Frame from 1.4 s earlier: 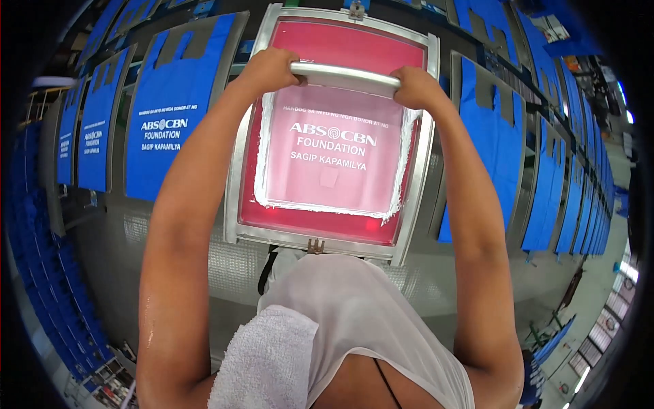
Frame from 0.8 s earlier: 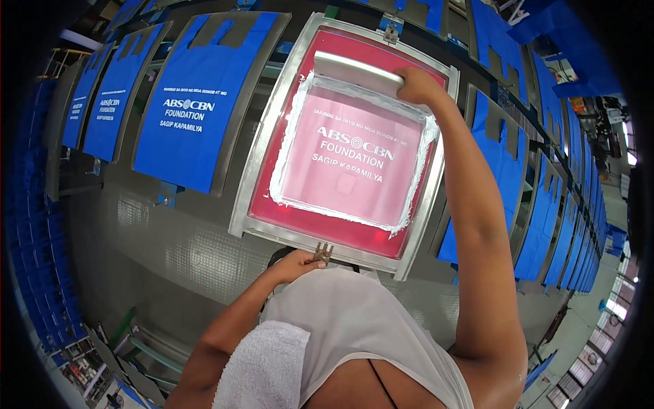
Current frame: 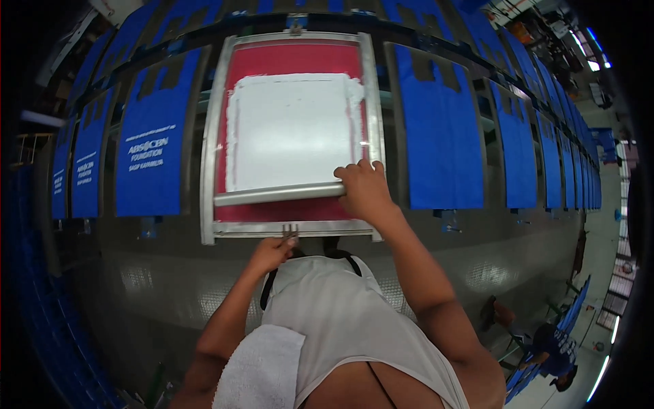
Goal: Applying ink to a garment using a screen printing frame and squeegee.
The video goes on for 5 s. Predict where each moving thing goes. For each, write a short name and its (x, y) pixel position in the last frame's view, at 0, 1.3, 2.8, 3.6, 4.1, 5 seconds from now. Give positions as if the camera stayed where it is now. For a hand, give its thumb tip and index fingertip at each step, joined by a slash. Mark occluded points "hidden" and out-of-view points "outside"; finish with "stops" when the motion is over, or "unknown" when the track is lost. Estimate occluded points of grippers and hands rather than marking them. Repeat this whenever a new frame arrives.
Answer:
aluminum screen printing frame with red mesh: (293, 131) (449, 145) (447, 138) stops
metal-handled squeegee: (291, 193) (461, 174) (468, 184) (463, 201) (450, 110) (461, 172)
left hand: (295, 239)/(291, 254) (398, 176)/(385, 168) (440, 182)/(437, 173) (436, 215)/(439, 201) (430, 114)/(423, 103) (432, 173)/(431, 160)
right hand: (346, 197)/(340, 180) (497, 177)/(495, 170) (494, 188)/(488, 179) (492, 210)/(485, 200) (476, 124)/(471, 116) (492, 175)/(483, 166)

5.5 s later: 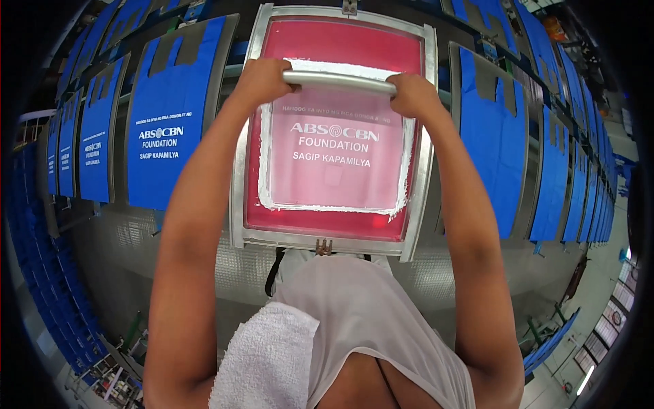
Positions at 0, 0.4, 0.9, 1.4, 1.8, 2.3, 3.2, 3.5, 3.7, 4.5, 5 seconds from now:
aluminum screen printing frame with red mesh: (336, 128) (336, 128) (325, 137) (334, 139) (356, 147) (388, 149) (487, 169) (484, 170) (481, 167) (475, 158) (475, 158)
metal-handled squeegee: (339, 82) (334, 57) (328, 65) (325, 231) (337, 192) (389, 187) (495, 192) (493, 192) (491, 194) (504, 157) (494, 232)
left hand: (298, 91)/(288, 79) (298, 216)/(288, 213) (327, 264)/(326, 274) (328, 256)/(321, 267) (277, 228)/(270, 228) (263, 197)/(255, 184) (436, 191)/(421, 180) (438, 194)/(422, 180) (434, 194)/(418, 182) (478, 155)/(484, 143) (464, 240)/(470, 229)
right hand: (400, 103)/(390, 88) (401, 70)/(393, 55) (379, 78)/(364, 61) (365, 242)/(356, 233) (400, 206)/(400, 187) (452, 206)/(452, 190) (526, 206)/(525, 196) (525, 207)/(524, 197) (523, 207)/(523, 197) (523, 172)/(523, 162) (517, 240)/(516, 230)

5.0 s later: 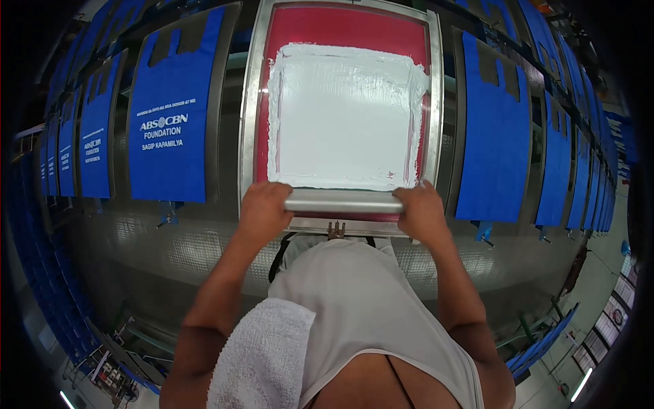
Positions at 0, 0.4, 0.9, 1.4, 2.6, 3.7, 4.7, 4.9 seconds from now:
aluminum screen printing frame with red mesh: (344, 115) (344, 115) (344, 115) (344, 115) (339, 113) (360, 127) (504, 157) (502, 152)
metal-handled squeegee: (343, 201) (345, 112) (344, 204) (348, 135) (335, 40) (346, 167) (507, 188) (508, 179)
left hand: (286, 212)/(289, 197) (292, 127)/(292, 108) (289, 206)/(296, 189) (292, 140)/(287, 121) (341, 243)/(340, 252) (306, 226)/(297, 232) (450, 188)/(435, 176) (451, 184)/(434, 172)
right hand: (408, 216)/(401, 201) (412, 130)/(401, 115) (408, 209)/(396, 192) (422, 148)/(410, 131) (392, 53)/(379, 35) (408, 180)/(412, 162) (538, 201)/(537, 192) (537, 191)/(535, 181)

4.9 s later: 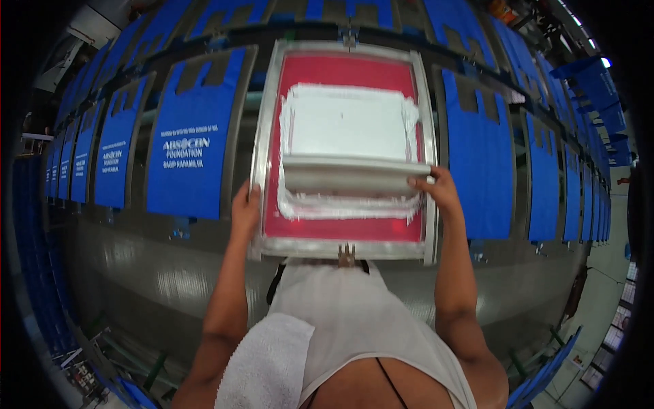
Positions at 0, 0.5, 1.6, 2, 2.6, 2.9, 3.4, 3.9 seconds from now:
metal-handled squeegee: (357, 175) (352, 175) (349, 132) (344, 199) (347, 158) (346, 143) (346, 110) (346, 193)
left hand: (257, 186)/(252, 179) (258, 182)/(254, 175) (298, 136)/(301, 124) (292, 206)/(297, 189) (301, 164)/(304, 152) (302, 150)/(299, 140) (307, 118)/(304, 107) (296, 198)/(303, 183)
right hand: (411, 183)/(414, 171) (404, 184)/(406, 173) (406, 151)/(397, 137) (405, 208)/(394, 192) (403, 170)/(392, 155) (407, 157)/(396, 145) (397, 125)/(388, 115) (403, 206)/(391, 192)

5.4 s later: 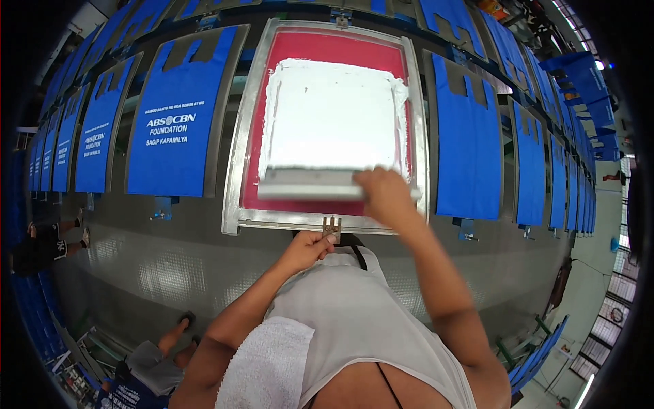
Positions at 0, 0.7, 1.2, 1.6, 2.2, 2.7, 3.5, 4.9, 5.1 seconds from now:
aluminum screen printing frame with red mesh: (330, 125) (338, 123) (424, 141) (467, 154) (460, 155) stops
metal-handled squeegee: (332, 184) (338, 152) (440, 175) (485, 181) (476, 176) (475, 211) (479, 153) (485, 212) (480, 148)
left hand: (334, 237)/(330, 252) (239, 166)/(234, 166) (348, 172)/(334, 163) (431, 180)/(416, 172) (423, 174)/(407, 167) (481, 202)/(477, 182) (455, 155)/(461, 143) (459, 213)/(465, 200) (456, 148)/(456, 140)
right hand: (374, 192)/(358, 176) (392, 165)/(391, 154) (487, 188)/(485, 178) (517, 190)/(514, 183) (509, 187)/(506, 180) (507, 219)/(506, 207) (499, 164)/(496, 154) (507, 216)/(502, 206) (504, 164)/(499, 153)

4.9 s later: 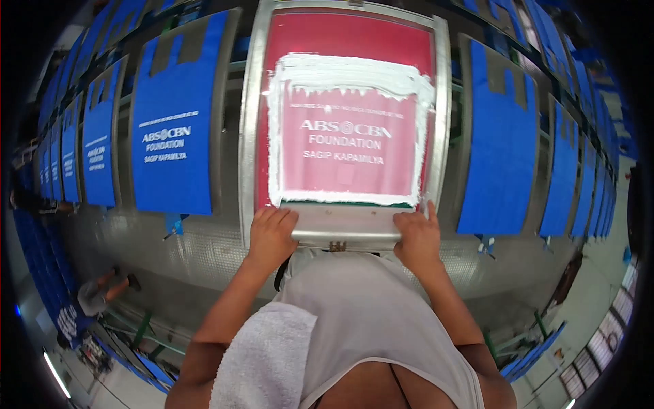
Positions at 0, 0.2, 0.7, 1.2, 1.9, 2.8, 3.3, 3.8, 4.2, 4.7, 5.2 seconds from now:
aluminum screen printing frame with red mesh: (347, 126) (347, 126) (347, 126) (347, 126) (345, 125) (346, 122) (379, 137) (507, 167) (507, 173) (511, 177) (524, 174)
metal-handled squeegee: (345, 225) (350, 122) (345, 229) (353, 71) (329, 51) (351, 198) (387, 190) (509, 202) (505, 190) (505, 198) (521, 188)
left hand: (289, 225)/(294, 209) (294, 132)/(296, 119) (292, 228)/(297, 217) (305, 79)/(295, 66) (342, 261)/(342, 266) (326, 251)/(316, 256) (256, 204)/(250, 191) (450, 207)/(436, 193) (452, 196)/(435, 184) (455, 200)/(435, 186) (497, 185)/(500, 179)
right hand: (408, 231)/(397, 213) (417, 144)/(407, 124) (410, 234)/(401, 214) (420, 88)/(407, 73) (387, 64)/(371, 45) (417, 208)/(419, 191) (453, 203)/(452, 189) (538, 215)/(539, 205) (535, 205)/(535, 194) (535, 212)/(535, 202) (540, 198)/(539, 189)

